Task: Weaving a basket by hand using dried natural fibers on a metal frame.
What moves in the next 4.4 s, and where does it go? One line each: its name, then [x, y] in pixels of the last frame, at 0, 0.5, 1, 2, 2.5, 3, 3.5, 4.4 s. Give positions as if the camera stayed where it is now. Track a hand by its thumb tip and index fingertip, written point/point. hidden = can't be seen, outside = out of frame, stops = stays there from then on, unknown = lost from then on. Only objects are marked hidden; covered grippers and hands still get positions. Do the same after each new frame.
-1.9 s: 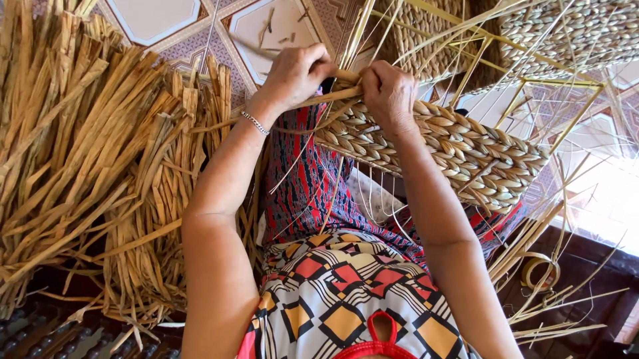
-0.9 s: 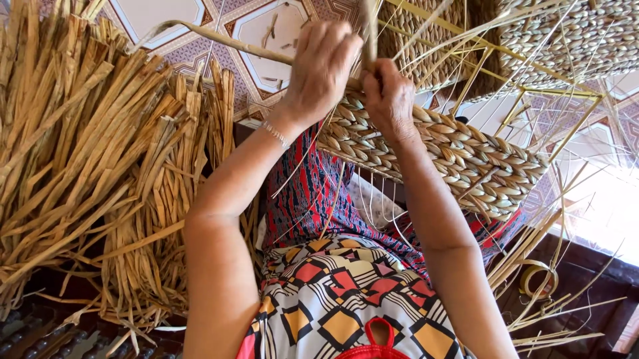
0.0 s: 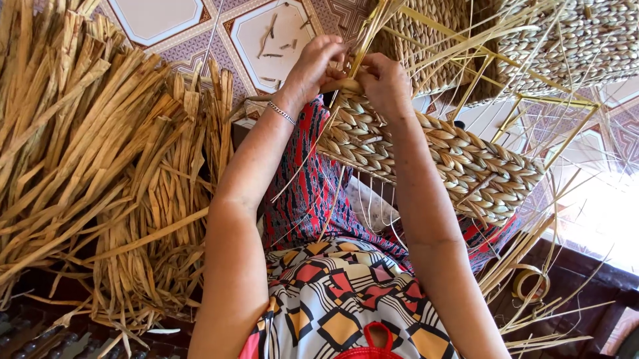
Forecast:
woven basket on yellow metal frame: [437, 145] [436, 142] [436, 141] [434, 144] [432, 142] [432, 139] [429, 144] [421, 132]
dried fiber strand with dark tip: [339, 85] [273, 84] [267, 83] [441, 50] [438, 47] [439, 54] [415, 61] [404, 84]
pale dried fiber strand: [361, 35] [345, 38] [314, 28] [250, 62] [263, 79] [334, 27] [370, 37] [317, 20]
left hand: [342, 46]/[340, 41] [337, 54]/[341, 58] [341, 48]/[336, 55] [346, 104]/[344, 97] [336, 75]/[333, 74] [340, 65]/[336, 57] [361, 90]/[358, 84] [346, 63]/[342, 75]
right hand: [360, 75]/[362, 64] [364, 73]/[363, 64] [359, 74]/[360, 61] [362, 62]/[361, 54] [365, 61]/[365, 65] [364, 76]/[363, 61] [380, 57]/[383, 43] [512, 154]/[533, 145]

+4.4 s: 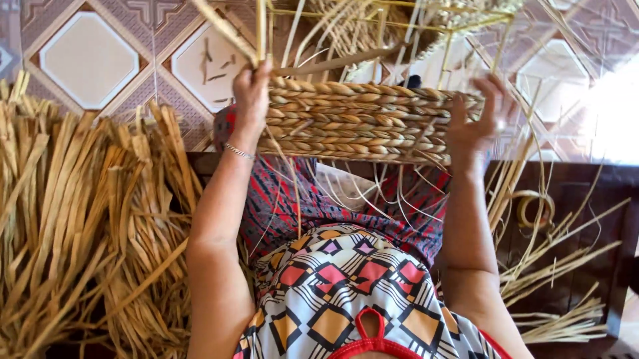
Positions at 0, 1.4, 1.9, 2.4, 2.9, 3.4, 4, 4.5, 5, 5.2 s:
dried fiber strand with dark tip: [334, 63] hidden [321, 83] [316, 75] [334, 74] [318, 85] [288, 32] [364, 78] [276, 36] [282, 35]
pale dried fiber strand: [225, 30] [158, 97] [177, 68] [173, 54] [230, 48] [302, 106] [313, 142] [319, 141] [320, 140] [325, 143]
left hand: [269, 62]/[273, 75] [241, 89]/[251, 104] [256, 75]/[267, 92] [253, 77]/[257, 87] [271, 79]/[263, 83] [289, 86]/[287, 88] [286, 81]/[273, 69] [296, 93]/[291, 78] [289, 70]/[284, 68] [285, 67]/[288, 57]
right hand: [460, 96]/[475, 81] [459, 91]/[451, 95] [455, 101]/[444, 103] [448, 102]/[444, 110] [429, 98]/[436, 89] [322, 117]/[321, 119] [295, 83]/[298, 81] [304, 81]/[320, 86] [307, 97]/[319, 102] [311, 102]/[319, 103]

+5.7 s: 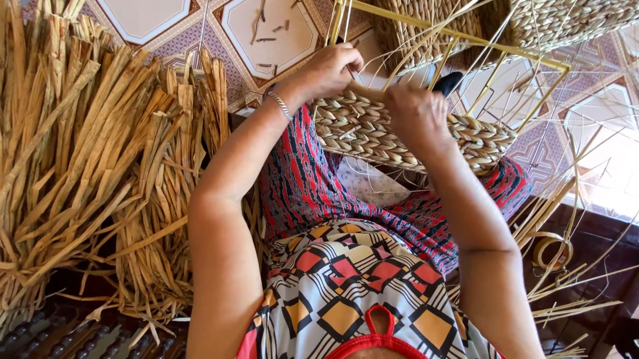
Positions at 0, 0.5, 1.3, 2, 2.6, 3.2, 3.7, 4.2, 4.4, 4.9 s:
dried fiber strand with dark tip: [367, 92] [369, 81] [363, 108] [375, 98] [385, 132] [371, 30] [382, 98] [384, 87] [403, 97] [381, 94]
pale dried fiber strand: [366, 128] [364, 117] [363, 26] [355, 23] [383, 91] [371, 102] [405, 44] [359, 30] [388, 112] [362, 26]
left hand: [351, 71]/[357, 73] [357, 97]/[349, 88] [359, 67]/[355, 53] [370, 69]/[371, 73] [373, 98]/[371, 87] [370, 71]/[366, 68] [374, 74]/[377, 78] [381, 104]/[380, 89] [376, 80]/[384, 71] [374, 75]/[370, 72]
right hand: [389, 98]/[396, 102] [386, 77]/[386, 84] [371, 94]/[385, 101] [376, 101]/[382, 97] [376, 83]/[388, 88] [375, 92]/[390, 100] [400, 104]/[407, 112] [406, 80]/[423, 87] [409, 87]/[419, 94] [393, 89]/[406, 89]

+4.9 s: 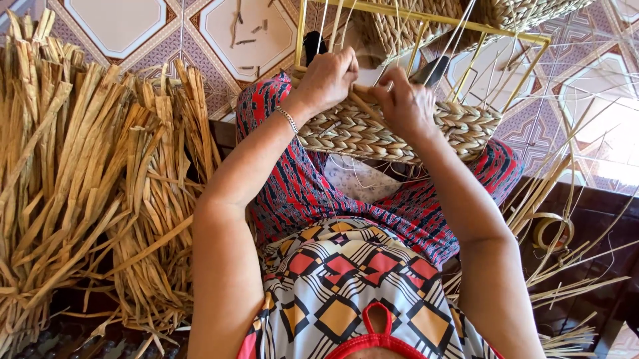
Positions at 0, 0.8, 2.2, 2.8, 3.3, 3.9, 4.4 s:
woven basket on yellow metal frame: [399, 110] [398, 113] [390, 110] [374, 97] [361, 105] [370, 89] [370, 89]
dried fiber strand with dark tip: [363, 91] [379, 97] hidden hidden hidden hidden hidden
pale dried fiber strand: [337, 25] [372, 83] hidden hidden hidden hidden hidden
long dried fiber strand: hidden hidden hidden hidden [273, 58] [358, 78] [334, 112]
left hand: [355, 73]/[350, 71] [367, 104]/[366, 94] [370, 64]/[363, 34] [184, 97]/[174, 84] [256, 79]/[264, 79] [360, 73]/[364, 65] [342, 57]/[343, 38]
right hand: [374, 86]/[387, 84] [391, 70]/[400, 73] [384, 94]/[405, 104] [386, 87]/[401, 97] [367, 87]/[376, 82] [406, 76]/[402, 69] [475, 205]/[475, 206]

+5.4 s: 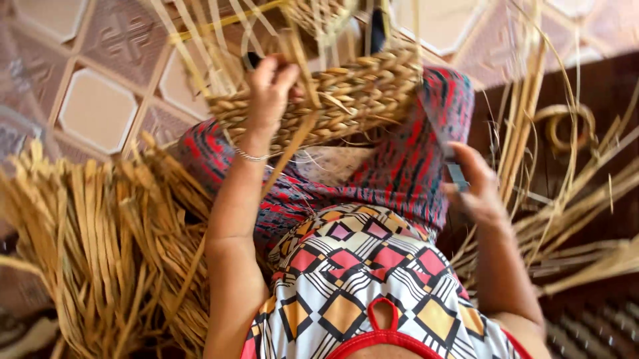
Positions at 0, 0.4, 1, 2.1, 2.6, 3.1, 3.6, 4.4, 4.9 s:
woven basket on yellow metal frame: [315, 85] [315, 85] [315, 85] [315, 85] [315, 85] [315, 85] [322, 86] [328, 86] [330, 88]
black scissors: [454, 172] [337, 112] [329, 116] [489, 112] [453, 181] stops
long dried fiber strand: [305, 120] [319, 135] [321, 136] [288, 114] [326, 83] [354, 95] [265, 38] [401, 77] [422, 81]
left hand: [291, 66]/[291, 66] [302, 82]/[308, 75] [301, 76]/[309, 75] [302, 69]/[300, 73] [324, 86]/[325, 78] [310, 76]/[309, 71] [286, 71]/[278, 71] [288, 68]/[280, 71] [293, 60]/[302, 67]
right hand: [439, 186]/[450, 146] [335, 150]/[353, 97] [334, 148]/[348, 104] [480, 124]/[504, 112] [482, 141]/[489, 144] [429, 21]/[412, 22] unknown

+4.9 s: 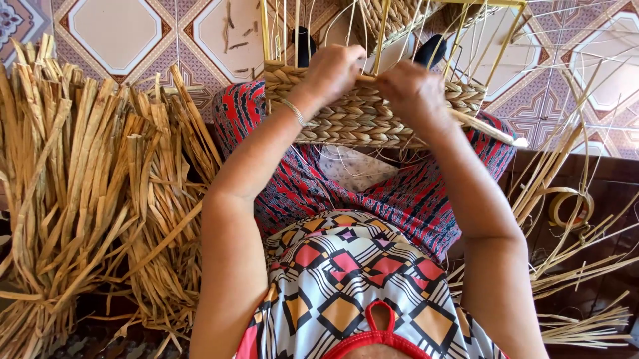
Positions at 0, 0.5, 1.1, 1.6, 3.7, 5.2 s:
woven basket on yellow metal frame: [375, 96] [374, 93] [376, 93] [365, 86] [372, 91] [376, 86]
long dried fiber strand: [469, 120] [410, 114] [397, 103] [374, 90] [427, 121] [523, 90]
left hand: [348, 57]/[354, 66] [370, 96]/[358, 82] [355, 70]/[356, 71] [359, 44]/[354, 8] [360, 64]/[356, 54] [366, 64]/[376, 56]
right hand: [377, 80]/[385, 82] [378, 58]/[389, 55] [373, 66]/[393, 71] [379, 77]/[395, 86] [604, 10]/[603, 2] [427, 54]/[438, 58]

